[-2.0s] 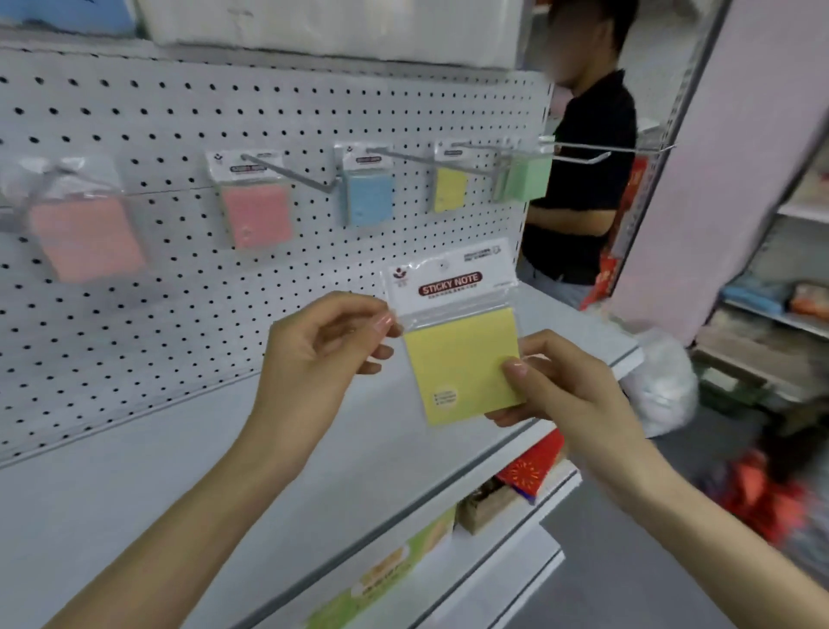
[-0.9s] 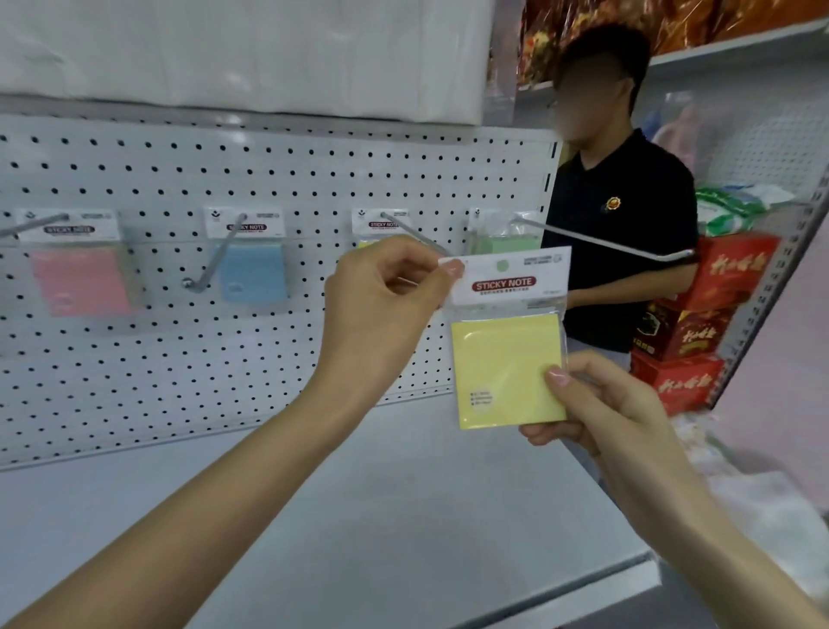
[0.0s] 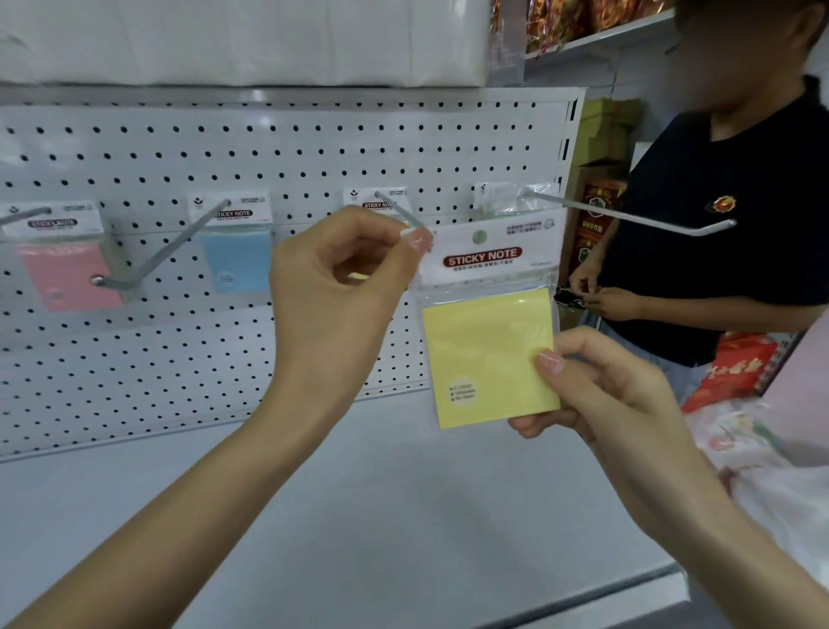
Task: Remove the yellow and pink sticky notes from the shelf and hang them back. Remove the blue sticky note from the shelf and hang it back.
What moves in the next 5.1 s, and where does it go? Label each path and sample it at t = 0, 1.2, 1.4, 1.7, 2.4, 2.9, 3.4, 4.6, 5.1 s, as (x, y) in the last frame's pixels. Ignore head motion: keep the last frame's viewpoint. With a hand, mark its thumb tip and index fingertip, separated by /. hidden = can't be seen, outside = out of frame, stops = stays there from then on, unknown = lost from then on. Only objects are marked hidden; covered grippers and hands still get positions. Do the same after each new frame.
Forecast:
yellow sticky note pack: (490, 324) (469, 324) (470, 331) (477, 327) (420, 287) (388, 246) (383, 242) (389, 234) (389, 234)
left hand: (420, 234)/(419, 248) (411, 235)/(407, 255) (432, 239)/(428, 253) (440, 233)/(436, 248) (383, 219)/(385, 228) (352, 196)/(338, 182) (358, 256)/(350, 205) unknown
right hand: (546, 364)/(524, 372) (514, 348)/(496, 361) (524, 351)/(503, 369) (531, 345)/(511, 365) (450, 303)/(450, 316) (402, 266)/(410, 278) (399, 261)/(417, 275) outside outside

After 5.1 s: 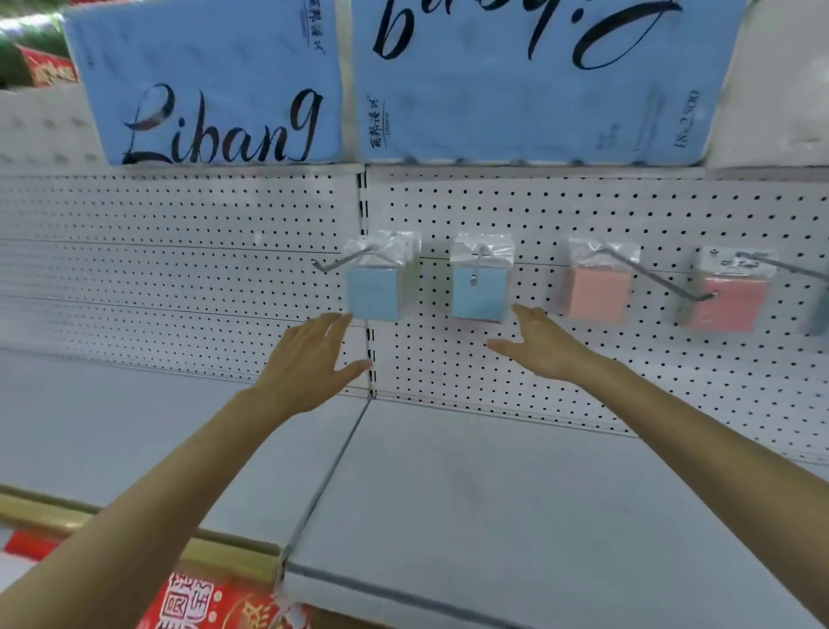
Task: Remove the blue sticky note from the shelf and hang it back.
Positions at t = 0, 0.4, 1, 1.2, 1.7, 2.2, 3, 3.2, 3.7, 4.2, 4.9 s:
blue sticky note pack: (373, 281) (373, 281) (373, 283) (367, 287) (322, 312) (466, 548) outside outside outside outside outside
blue sticky note pack: (479, 281) (479, 281) (463, 282) (459, 287) (433, 315) outside outside outside outside outside outside
left hand: (372, 357)/(347, 309) (369, 318)/(352, 297) (372, 308)/(375, 306) (362, 314)/(368, 310) (312, 345)/(322, 336) (452, 616)/(462, 574) outside outside outside outside outside
right hand: (488, 341)/(513, 304) (481, 318)/(502, 299) (470, 309)/(475, 309) (469, 318)/(471, 317) (457, 354)/(457, 354) outside outside outside outside outside outside

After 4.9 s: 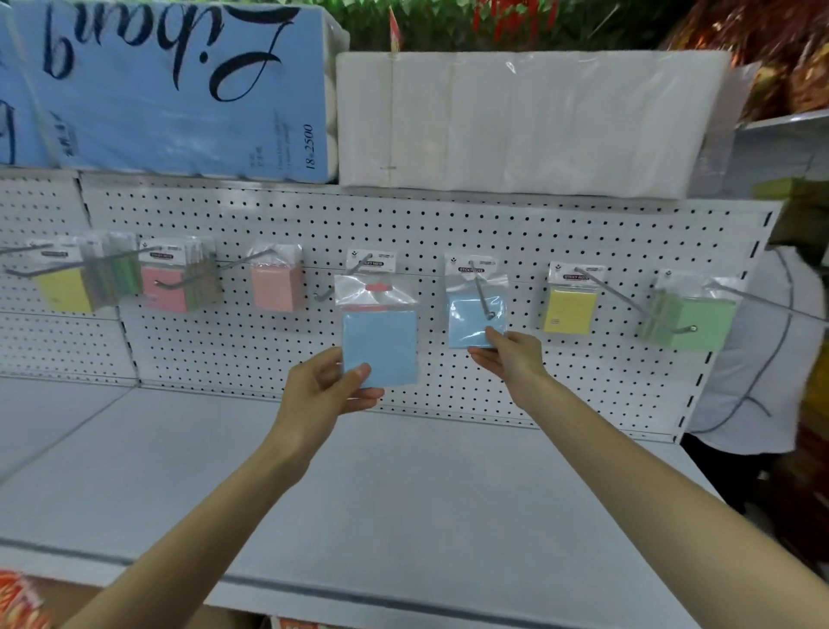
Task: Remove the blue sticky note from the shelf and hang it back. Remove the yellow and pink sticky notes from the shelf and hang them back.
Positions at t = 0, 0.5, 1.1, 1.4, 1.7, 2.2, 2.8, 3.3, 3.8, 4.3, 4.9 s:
blue sticky note pack: (380, 333) (360, 337) (371, 353) (388, 362) (426, 381) (478, 380) (491, 362) (472, 305) (467, 295) (475, 289) (475, 289)
blue sticky note pack: (477, 311) (468, 291) (463, 287) (463, 287) (463, 287) (463, 287) (463, 287) hidden hidden hidden hidden
left hand: (360, 366)/(370, 355) (346, 367)/(355, 354) (354, 380)/(364, 371) (370, 392)/(381, 382) (402, 414)/(414, 406) (434, 328)/(437, 332) (454, 305)/(453, 314) (440, 314)/(433, 257) (443, 307)/(443, 264) (389, 353)/(400, 311) (77, 372)/(108, 350)
right hand: (487, 328)/(483, 336) (474, 312)/(474, 319) (479, 319)/(475, 333) (459, 367)/(445, 385) (443, 411)/(442, 421) (501, 408)/(506, 424) (512, 381)/(513, 397) (486, 319)/(486, 332) (477, 306)/(476, 317) (438, 348)/(460, 339) (159, 336)/(196, 309)

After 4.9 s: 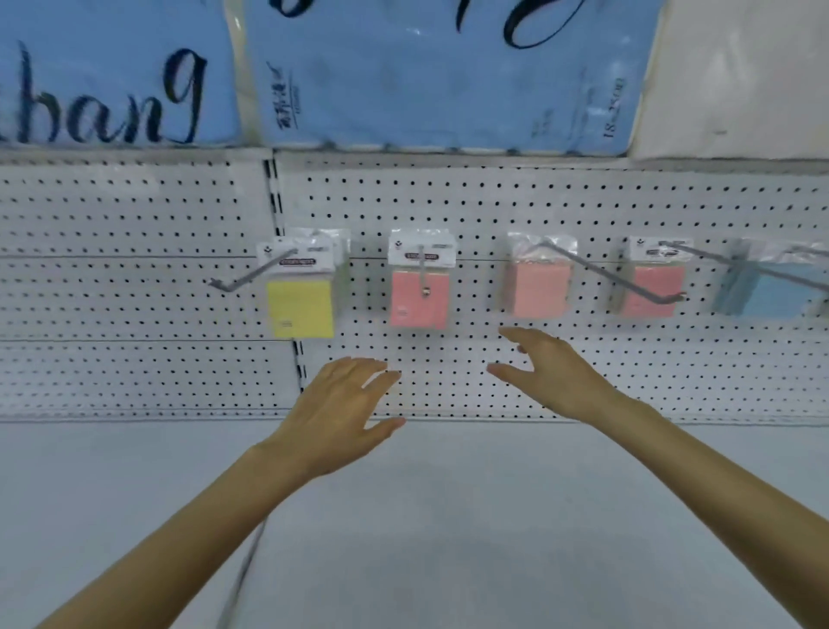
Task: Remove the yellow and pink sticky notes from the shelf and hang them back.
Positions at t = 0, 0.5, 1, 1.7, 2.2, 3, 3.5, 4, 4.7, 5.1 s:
yellow sticky note pack: (299, 293) (299, 293) (309, 293) (293, 307) (206, 378) outside (812, 339) (768, 313) (793, 285) (797, 269)
pink sticky note pack: (420, 285) (420, 285) (409, 284) (407, 303) (432, 372) outside outside outside outside outside
left hand: (400, 421)/(389, 385) (288, 367)/(266, 323) (291, 348)/(285, 323) (276, 345)/(277, 352) (157, 460)/(160, 469) outside (819, 396)/outside (769, 365)/(783, 370) (793, 332)/(823, 334) (797, 316)/(814, 317)
right hand: (488, 363)/(498, 323) (416, 346)/(453, 310) (406, 331)/(428, 318) (417, 339)/(414, 337) (462, 440)/(445, 428) outside outside outside outside outside

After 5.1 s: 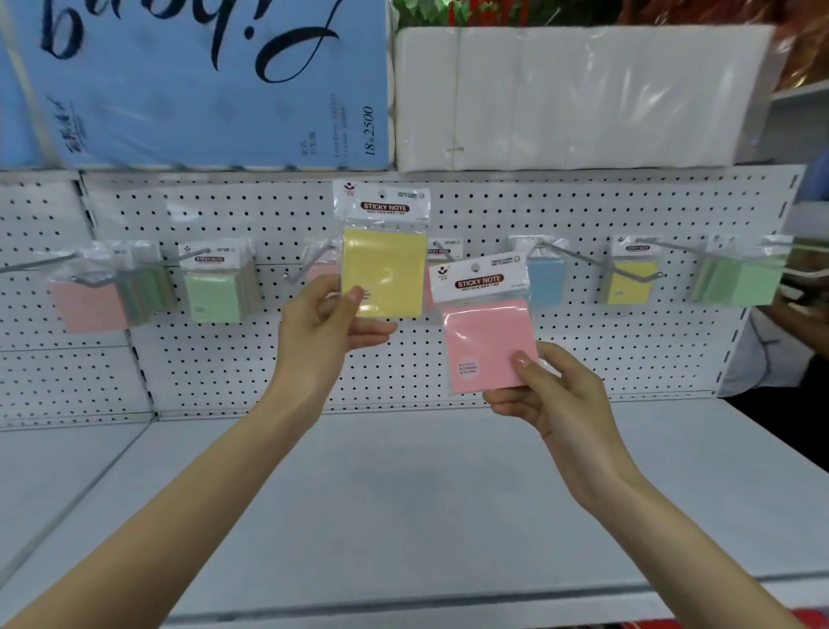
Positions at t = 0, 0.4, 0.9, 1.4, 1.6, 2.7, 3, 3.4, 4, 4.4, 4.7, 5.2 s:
yellow sticky note pack: (383, 253) (372, 258) (357, 269) (353, 278) (354, 278) (332, 318) (340, 311) (349, 319) (490, 378) (739, 395) outside outside
pink sticky note pack: (487, 327) (483, 329) (483, 329) (484, 332) (479, 331) (439, 278) stops
left hand: (355, 287)/(367, 287) (349, 291)/(363, 292) (341, 301)/(354, 301) (340, 309)/(353, 310) (340, 310)/(352, 310) (307, 358)/(317, 358) (312, 354)/(321, 354) (324, 362)/(332, 364) (469, 416)/(477, 413) (663, 363)/(665, 363) (761, 305)/(777, 305) (775, 269)/(794, 270)
right hand: (517, 355)/(502, 351) (511, 356)/(496, 354) (508, 358)/(496, 358) (510, 357)/(495, 353) (504, 357)/(490, 353) (450, 297)/(447, 306) (447, 297)/(448, 304) (444, 308)/(441, 326) (516, 413)/(522, 421) (773, 421)/(768, 429) outside outside

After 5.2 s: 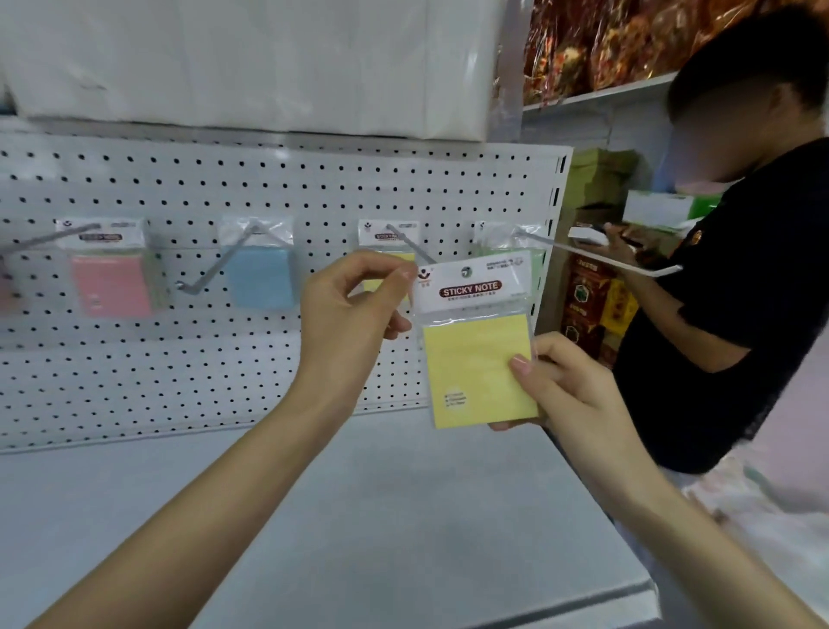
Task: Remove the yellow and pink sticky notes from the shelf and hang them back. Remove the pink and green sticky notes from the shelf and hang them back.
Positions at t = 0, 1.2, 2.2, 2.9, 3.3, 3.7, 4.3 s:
yellow sticky note pack: (478, 345) (398, 260) (266, 287) hidden hidden hidden hidden
left hand: (405, 272)/(414, 275) (371, 275)/(362, 229) outside outside outside outside outside
right hand: (514, 360)/(506, 371) (403, 291)/(410, 303) (57, 458)/(116, 375) outside outside outside outside

